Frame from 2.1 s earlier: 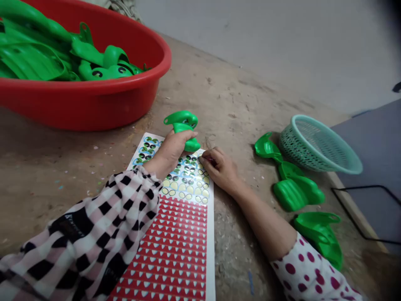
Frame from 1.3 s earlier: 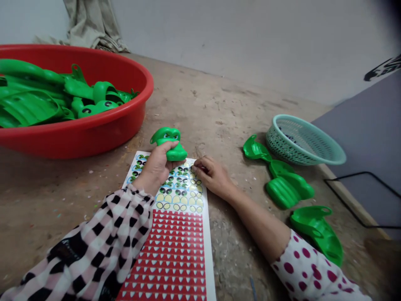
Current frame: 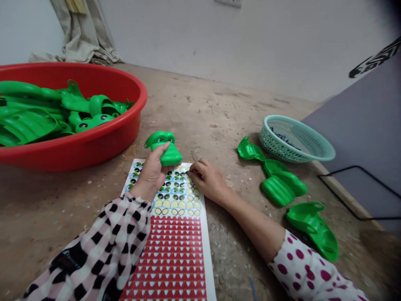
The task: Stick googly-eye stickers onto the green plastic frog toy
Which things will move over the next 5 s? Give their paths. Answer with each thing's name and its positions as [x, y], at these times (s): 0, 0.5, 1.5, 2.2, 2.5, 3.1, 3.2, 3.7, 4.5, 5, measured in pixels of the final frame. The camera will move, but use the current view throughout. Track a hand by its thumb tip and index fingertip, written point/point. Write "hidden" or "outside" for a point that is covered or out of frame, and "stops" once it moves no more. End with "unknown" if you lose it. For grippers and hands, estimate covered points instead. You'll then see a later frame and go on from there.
green plastic frog toy head: [165, 148] [170, 148] [168, 150] [169, 151] [169, 151] [169, 151] [169, 151] [175, 150] [182, 154] [183, 155]
small red-handled metal tool: [194, 172] [209, 167] hidden hidden hidden hidden hidden [204, 162] [210, 165] [210, 166]
left hand: [168, 144]/[169, 143] [161, 137]/[179, 140] [162, 138]/[173, 146] [164, 139]/[175, 148] [164, 140]/[174, 148] [164, 139]/[174, 149] [164, 139]/[174, 149] [164, 135]/[181, 140] [175, 142]/[185, 145] [176, 144]/[187, 146]
right hand: [190, 173]/[189, 174] [203, 167]/[203, 169] [191, 174]/[190, 174] [188, 172]/[189, 173] [189, 172]/[188, 172] [186, 173]/[189, 173] [186, 173]/[189, 174] [190, 162]/[200, 167] [195, 163]/[204, 168] [194, 164]/[203, 168]

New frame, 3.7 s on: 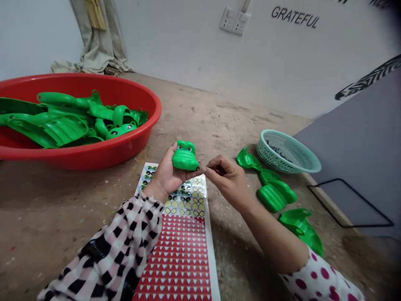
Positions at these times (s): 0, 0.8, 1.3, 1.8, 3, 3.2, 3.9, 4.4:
green plastic frog toy head: [185, 156] [192, 160] [192, 161] [192, 161] [175, 155] stops
left hand: [176, 143]/[191, 149] [185, 150]/[195, 153] [186, 151]/[196, 154] [187, 154]/[196, 154] [176, 145]/[177, 154] stops
right hand: [201, 168]/[208, 173] [205, 169]/[212, 174] [204, 170]/[211, 174] [203, 170]/[207, 172] [191, 177]/[190, 177] stops

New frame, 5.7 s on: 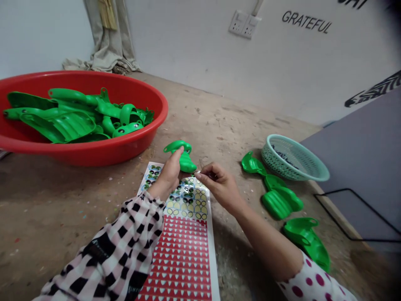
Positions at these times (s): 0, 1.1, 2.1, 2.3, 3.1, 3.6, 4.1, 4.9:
green plastic frog toy head: [182, 156] [191, 158] [193, 159] [195, 159] [196, 161] [198, 164] [197, 169] [197, 169]
small red-handled metal tool: [207, 174] [211, 173] [213, 171] [213, 172] [212, 175] [217, 181] [213, 187] [212, 189]
small black oval sticker: [195, 173] [195, 168] [196, 169] [198, 170] [200, 174] [202, 179] [200, 181] [200, 183]
left hand: [183, 147]/[187, 153] [190, 149]/[195, 153] [192, 150]/[198, 155] [194, 151]/[201, 154] [198, 155]/[204, 160] [199, 157]/[204, 163] [199, 161]/[203, 168] [201, 164]/[204, 170]
right hand: [196, 174]/[201, 178] [199, 168]/[203, 173] [200, 168]/[206, 167] [200, 170]/[206, 168] [201, 174]/[204, 172] [204, 179]/[208, 177] [203, 185]/[205, 185] [204, 186]/[204, 187]

